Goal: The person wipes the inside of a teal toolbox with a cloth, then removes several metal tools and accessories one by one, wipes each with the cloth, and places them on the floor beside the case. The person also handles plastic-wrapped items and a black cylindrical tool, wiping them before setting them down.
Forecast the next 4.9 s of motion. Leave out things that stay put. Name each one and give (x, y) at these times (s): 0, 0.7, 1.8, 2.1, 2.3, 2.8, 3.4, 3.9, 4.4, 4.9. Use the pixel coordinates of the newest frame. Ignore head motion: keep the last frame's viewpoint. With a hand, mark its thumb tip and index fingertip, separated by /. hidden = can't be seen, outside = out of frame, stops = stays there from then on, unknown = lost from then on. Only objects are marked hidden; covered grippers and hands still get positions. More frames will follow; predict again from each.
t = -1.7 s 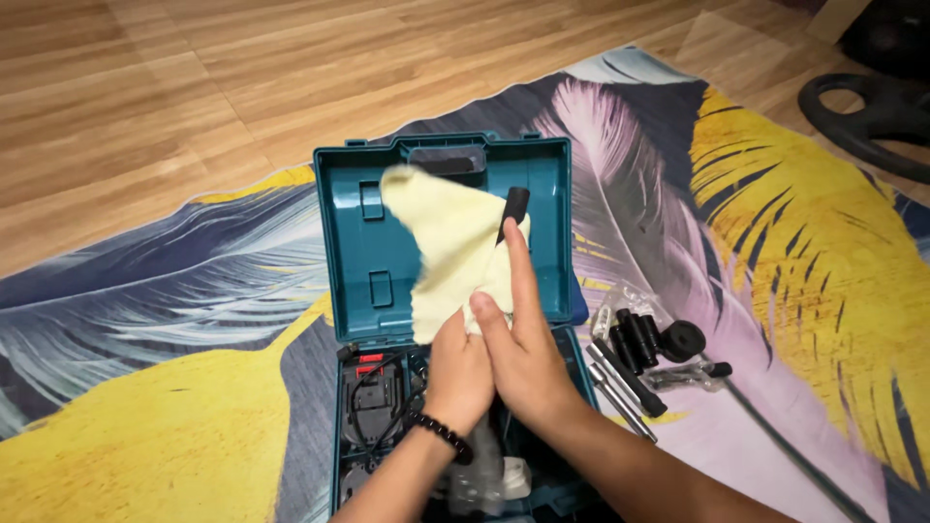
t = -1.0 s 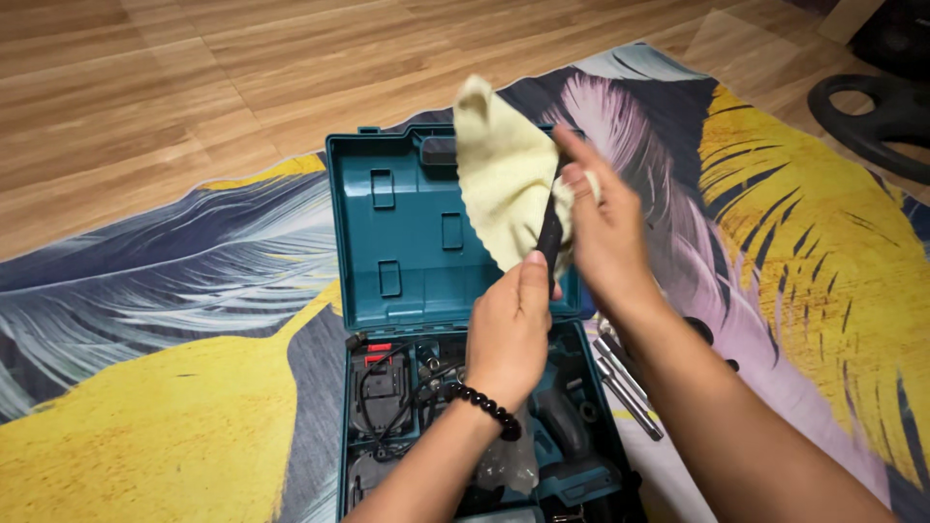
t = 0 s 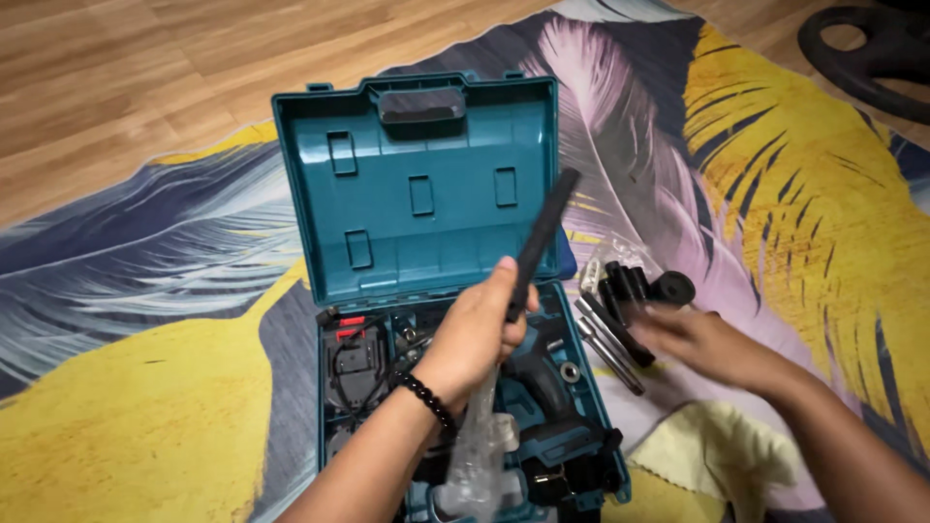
long black cylindrical socket tool: (542, 244) (556, 357) (250, 189) (155, 208) (162, 206) (319, 260) (455, 243) (514, 248) (543, 242) (561, 246)
clear plastic sleeve: (477, 450) (440, 324) (161, 209) (54, 258) (54, 258) (201, 301) (304, 282) (321, 231) (372, 240) (403, 220)
left hand: (502, 261)/(528, 311) (346, 218)/(359, 225) (142, 218)/(142, 187) outside outside (185, 287)/(200, 272) (303, 292)/(319, 259) (404, 263)/(423, 225) (449, 265)/(466, 231) (463, 254)/(486, 220)
right hand: (642, 335)/(629, 316) (535, 323)/(499, 333) (220, 220)/(214, 193) (114, 248)/(129, 231) (112, 249)/(133, 236) (293, 293)/(303, 278) (442, 249)/(447, 233) (507, 246)/(506, 233) (587, 227)/(543, 209) (534, 253)/(542, 229)

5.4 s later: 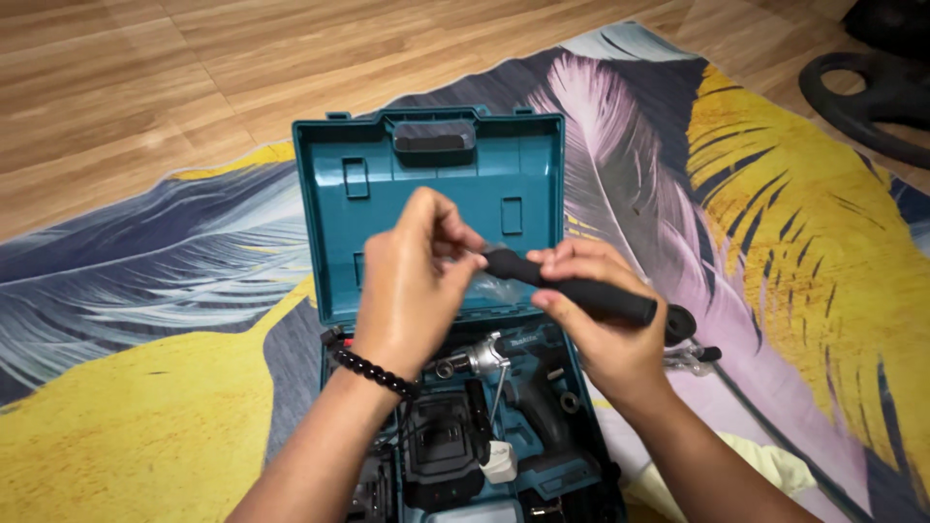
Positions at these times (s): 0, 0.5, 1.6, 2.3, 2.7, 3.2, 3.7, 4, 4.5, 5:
long black cylindrical socket tool: (571, 288) (549, 316) (589, 311) (566, 354) (566, 340) (546, 327) (577, 320) (592, 316) (587, 341) (591, 341)
clear plastic sleeve: (491, 283) (514, 249) (488, 231) (482, 239) (517, 254) (498, 311) (539, 306) (559, 304) (579, 338) (583, 331)
left hand: (474, 256)/(452, 239) (474, 237)/(438, 246) (468, 227)/(443, 215) (492, 270)/(540, 313) (515, 280)/(543, 355) (535, 312)/(527, 386) (551, 310)/(534, 362) (531, 280)/(522, 299) (424, 275)/(432, 289) (385, 304)/(384, 312)
right hand: (534, 299)/(543, 276) (524, 357)/(523, 334) (543, 327)/(547, 302) (530, 369)/(529, 340) (531, 345)/(531, 314) (529, 337)/(513, 283) (532, 345)/(512, 346) (592, 332)/(574, 287) (589, 358)/(592, 336) (583, 342)/(584, 331)

